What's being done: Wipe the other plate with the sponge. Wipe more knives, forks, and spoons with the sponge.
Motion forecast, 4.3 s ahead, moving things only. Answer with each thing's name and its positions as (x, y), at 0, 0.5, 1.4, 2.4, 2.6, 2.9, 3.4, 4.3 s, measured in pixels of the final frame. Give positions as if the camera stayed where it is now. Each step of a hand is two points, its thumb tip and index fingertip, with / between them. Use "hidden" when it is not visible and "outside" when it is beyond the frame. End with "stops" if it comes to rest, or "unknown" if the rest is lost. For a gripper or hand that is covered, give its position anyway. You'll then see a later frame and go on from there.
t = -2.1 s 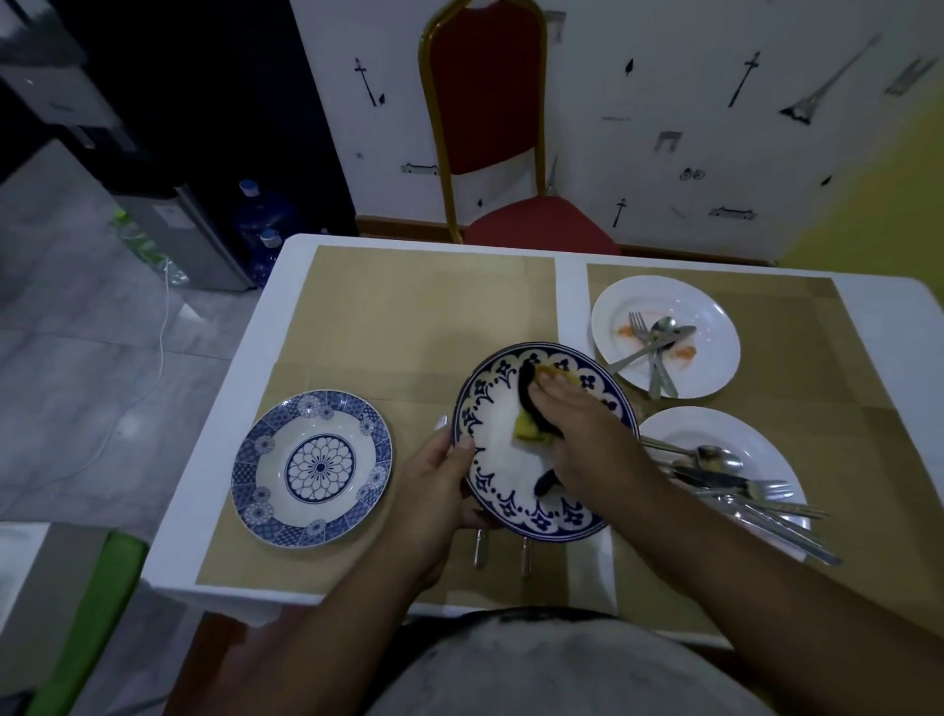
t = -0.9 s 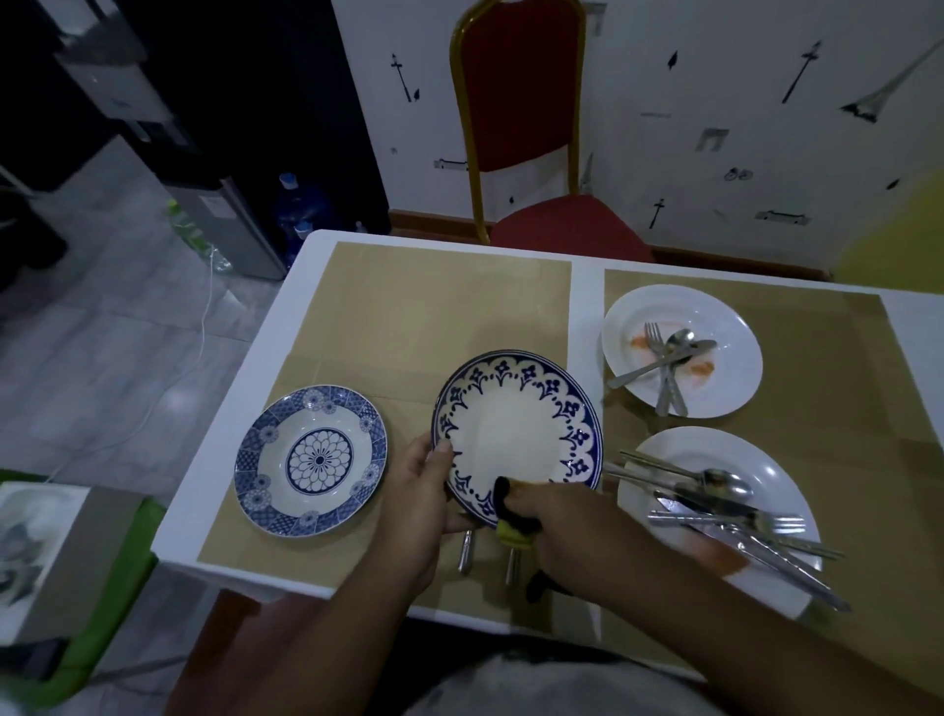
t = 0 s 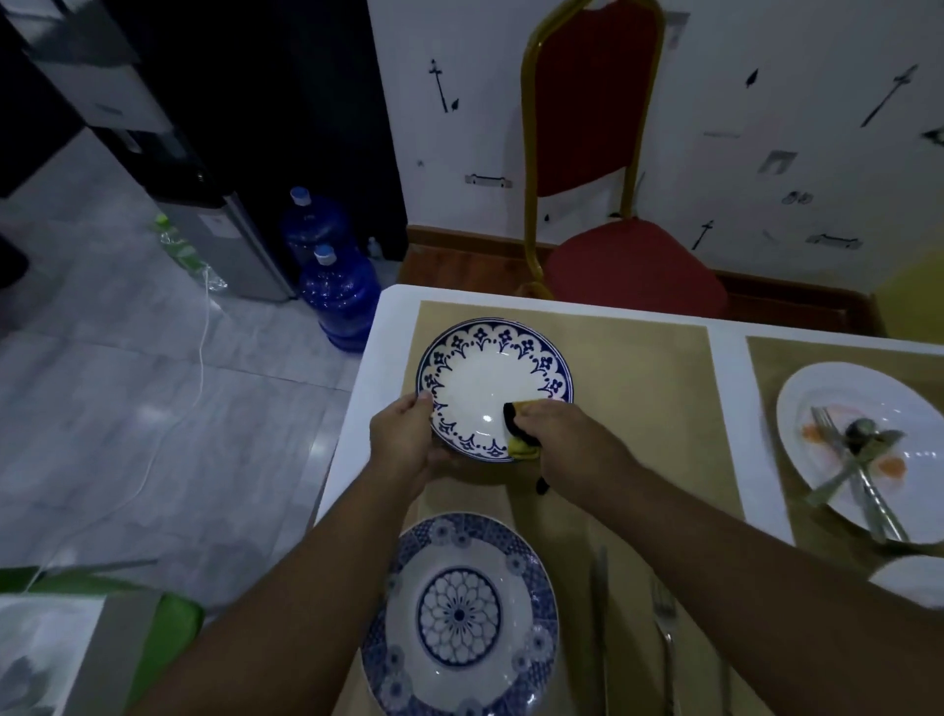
yellow and black sponge: (519, 430) (511, 424) (862, 608) outside outside outside outside outside
left hand: (430, 396)/(434, 396) (441, 396)/(433, 387) (818, 607)/(779, 530) (898, 654)/(889, 643) (906, 681)/(906, 675) outside outside outside
right hand: (548, 459)/(520, 416) (535, 454)/(516, 409) outside/(872, 607) outside outside outside outside outside

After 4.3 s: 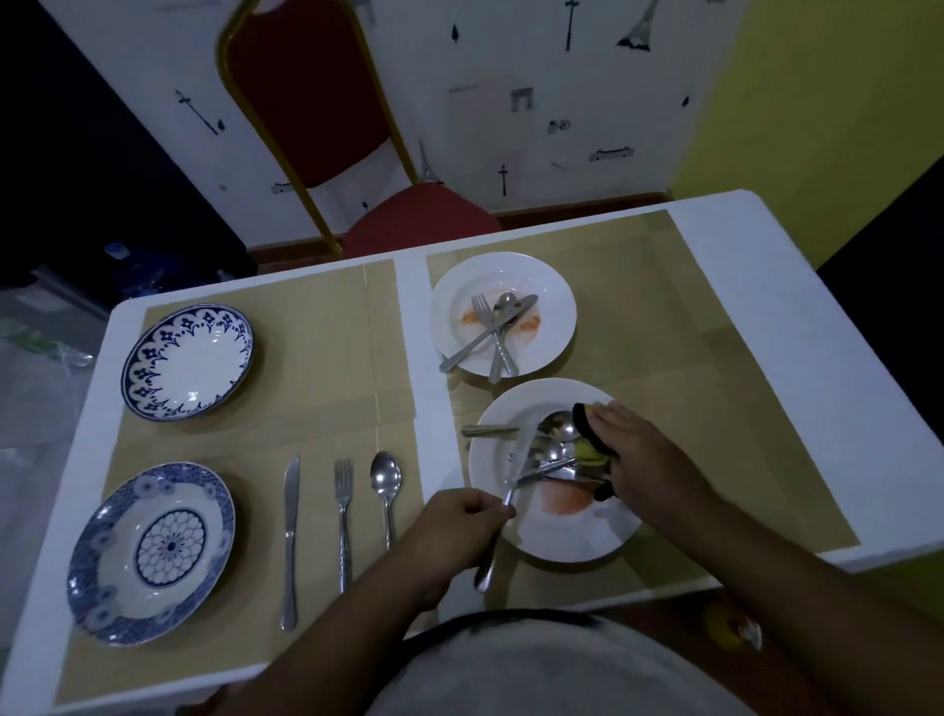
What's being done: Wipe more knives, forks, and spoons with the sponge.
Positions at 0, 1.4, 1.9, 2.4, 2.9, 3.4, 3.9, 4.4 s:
yellow and black sponge: (590, 435) (347, 393) (343, 386) (344, 389) (340, 390) (521, 450) (597, 478) (585, 495)
steel table knife: (509, 499) (327, 411) (310, 389) (289, 382) stops
steel fork: (546, 468) (546, 468) (546, 468) (546, 468) (546, 468) (546, 468) (546, 468) (569, 464)
left hand: (508, 507)/(516, 518) (319, 383)/(325, 387) (292, 390)/(296, 375) (298, 437)/(290, 377) (305, 414)/(298, 372) (483, 474)/(476, 422) (514, 514)/(515, 481) (537, 468)/(537, 459)
right hand: (623, 453)/(593, 403) (377, 403)/(341, 367) (362, 416)/(342, 368) (358, 429)/(341, 374) (362, 420)/(339, 364) (530, 498)/(520, 422) (638, 503)/(596, 445) (616, 521)/(584, 466)

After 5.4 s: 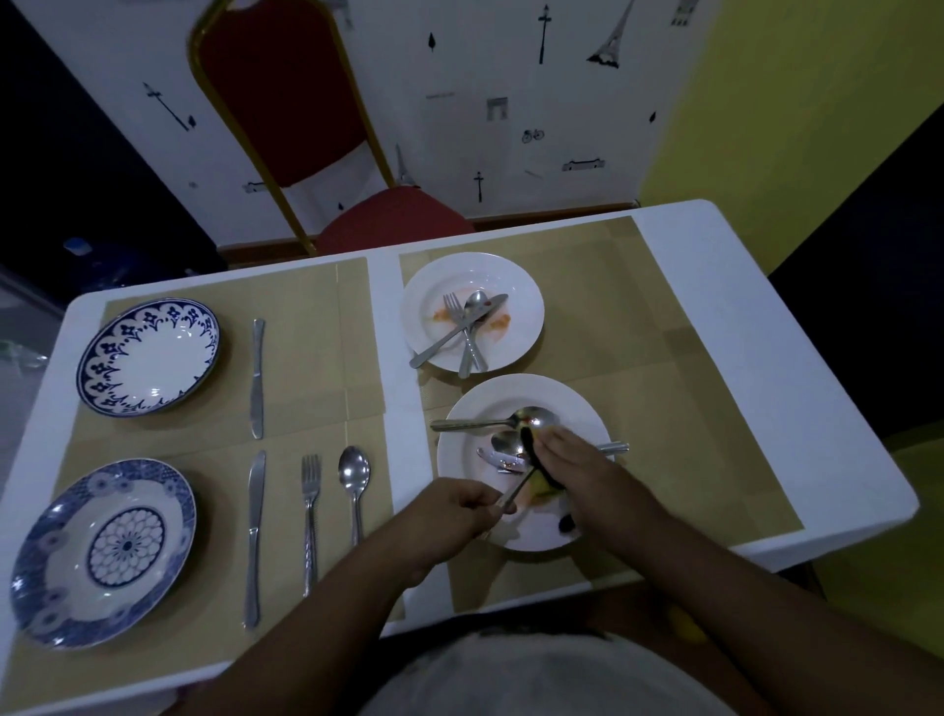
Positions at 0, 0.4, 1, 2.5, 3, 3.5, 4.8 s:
yellow and black sponge: (538, 458) (548, 442) (519, 480) (514, 482) (553, 434) (457, 452) (332, 378)
steel fork: (513, 495) (491, 486) (500, 493) (497, 505) (483, 474) (421, 493) (312, 373)
left hand: (496, 507)/(513, 510) (481, 500)/(494, 504) (495, 493)/(513, 514) (491, 514)/(509, 511) (487, 495)/(490, 498) (439, 454)/(437, 442) (296, 388)/(301, 367)
right hand: (559, 508)/(535, 435) (577, 463)/(552, 409) (554, 526)/(515, 460) (549, 533)/(509, 468) (584, 452)/(553, 399) (481, 468)/(445, 419) (353, 399)/(333, 362)

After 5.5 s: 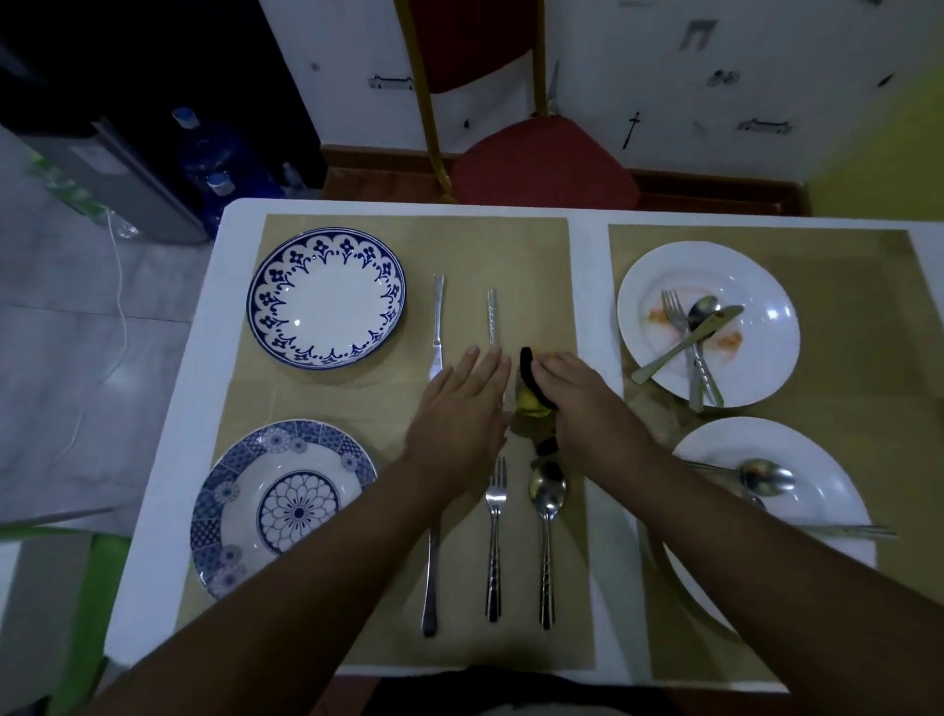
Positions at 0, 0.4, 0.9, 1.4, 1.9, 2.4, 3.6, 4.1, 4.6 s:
yellow and black sponge: (531, 387) (625, 471) (797, 549) (822, 546) (808, 556) (782, 550) (831, 555) (803, 529) (814, 548)
steel spoon: (730, 472) (730, 472) (730, 472) (726, 477) (769, 553) (775, 581) (755, 580) (747, 586) (711, 514)
left hand: (507, 409)/(504, 354) (595, 539)/(589, 468) (720, 553)/(715, 519) (717, 471)/(699, 459) (764, 543)/(773, 547) (758, 577)/(776, 596) (753, 573)/(768, 588) (769, 584)/(767, 584) (724, 507)/(753, 532)
right hand: (554, 423)/(535, 359) (634, 527)/(628, 450) (793, 618)/(796, 520) (861, 576)/(834, 511) (826, 599)/(812, 519) (813, 633)/(781, 543) (872, 587)/(832, 522) (818, 604)/(791, 503) (848, 561)/(790, 522)

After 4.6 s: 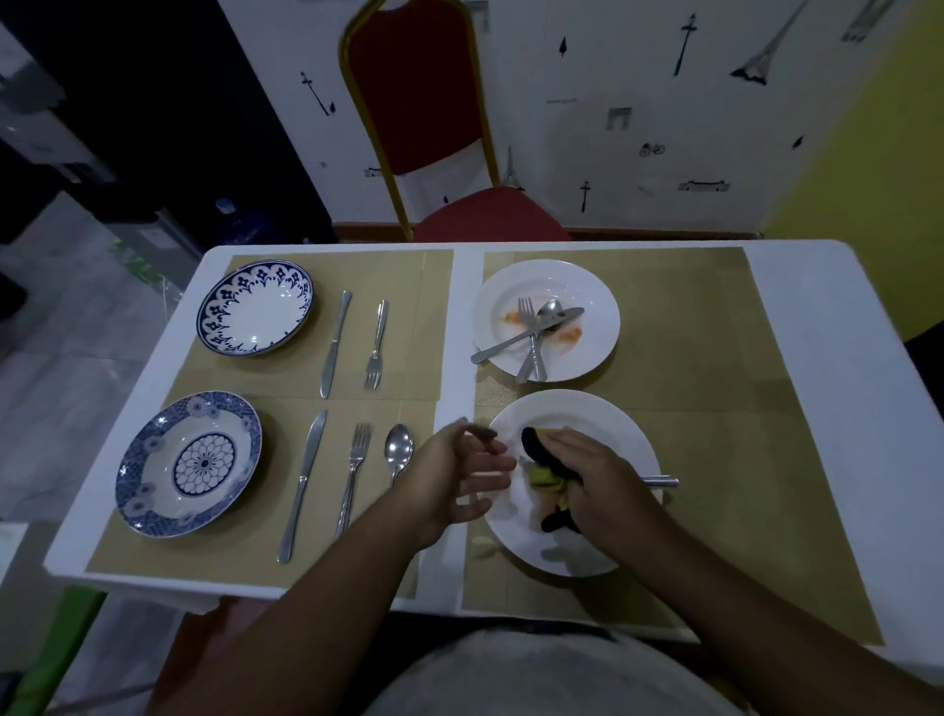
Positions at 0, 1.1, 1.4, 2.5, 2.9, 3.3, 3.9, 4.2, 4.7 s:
yellow and black sponge: (544, 461) (421, 393) (419, 382) (424, 391) (430, 390) (513, 440) (627, 466) (630, 479) (644, 476)
steel spoon: (475, 438) (408, 401) (420, 350) (412, 344) stops
steel table knife: (576, 487) (576, 487) (576, 487) (576, 487) (576, 487) (576, 487) (576, 487) (590, 498) (596, 508)
left hand: (476, 429)/(508, 453) (401, 382)/(404, 385) (413, 339)/(413, 338) (407, 384)/(415, 352) (402, 381)/(412, 360) (488, 450)/(483, 417) (587, 505)/(598, 509) (602, 515)/(617, 531) (612, 509)/(611, 520)
right hand: (565, 468)/(531, 443) (447, 410)/(418, 379) (442, 396)/(421, 371) (438, 417)/(428, 373) (449, 415)/(440, 368) (520, 473)/(515, 413) (669, 485)/(611, 434) (669, 493)/(617, 456) (679, 486)/(624, 444)

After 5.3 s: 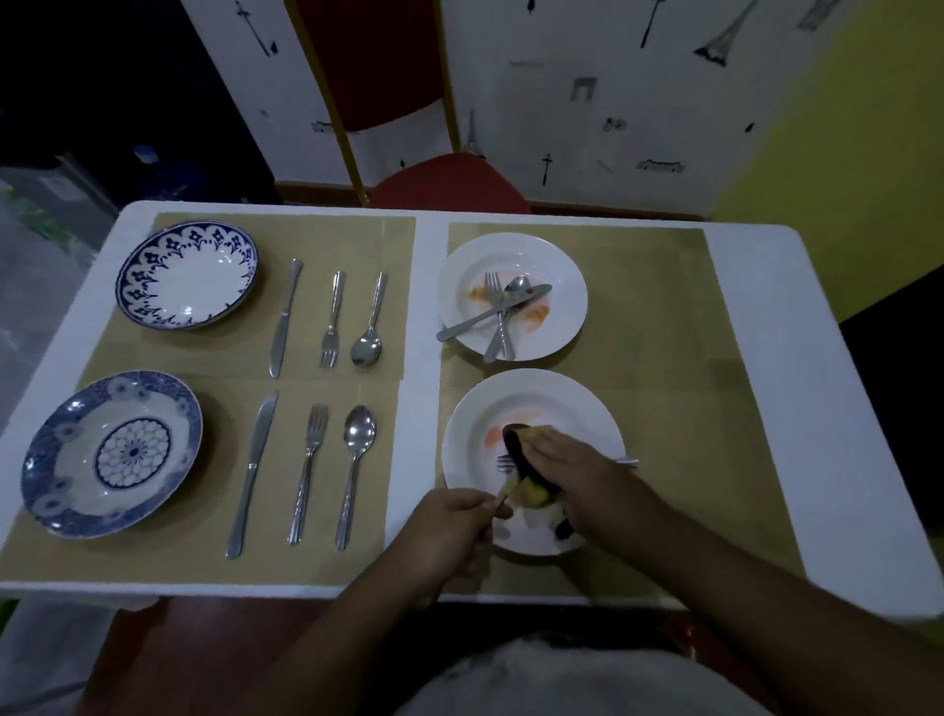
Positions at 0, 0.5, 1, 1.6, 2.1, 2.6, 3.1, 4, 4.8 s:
yellow and black sponge: (527, 465) (524, 473) (569, 428) (589, 415) (724, 440) (728, 478) (725, 477) (703, 468) (637, 454)
steel table knife: (501, 499) (510, 489) (504, 503) (526, 475) (696, 473) (691, 475) (652, 465) (652, 465) hidden
steel fork: (516, 464) (516, 464) (516, 464) (516, 464) (516, 464) (516, 464) (516, 464) (516, 464) (539, 477)
left hand: (488, 499)/(510, 516) (503, 497)/(516, 492) (492, 508)/(510, 516) (526, 485)/(540, 493) (707, 475)/(717, 480) (706, 487)/(707, 492) (701, 539)/(686, 485) (691, 521)/(671, 476) (597, 490)/(590, 503)
right hand: (556, 500)/(527, 442) (558, 517)/(514, 454) (591, 446)/(563, 392) (611, 441)/(593, 385) (757, 467)/(732, 411) (737, 543)/(725, 453) (734, 541)/(724, 459) (738, 505)/(712, 443) (676, 482)/(639, 425)

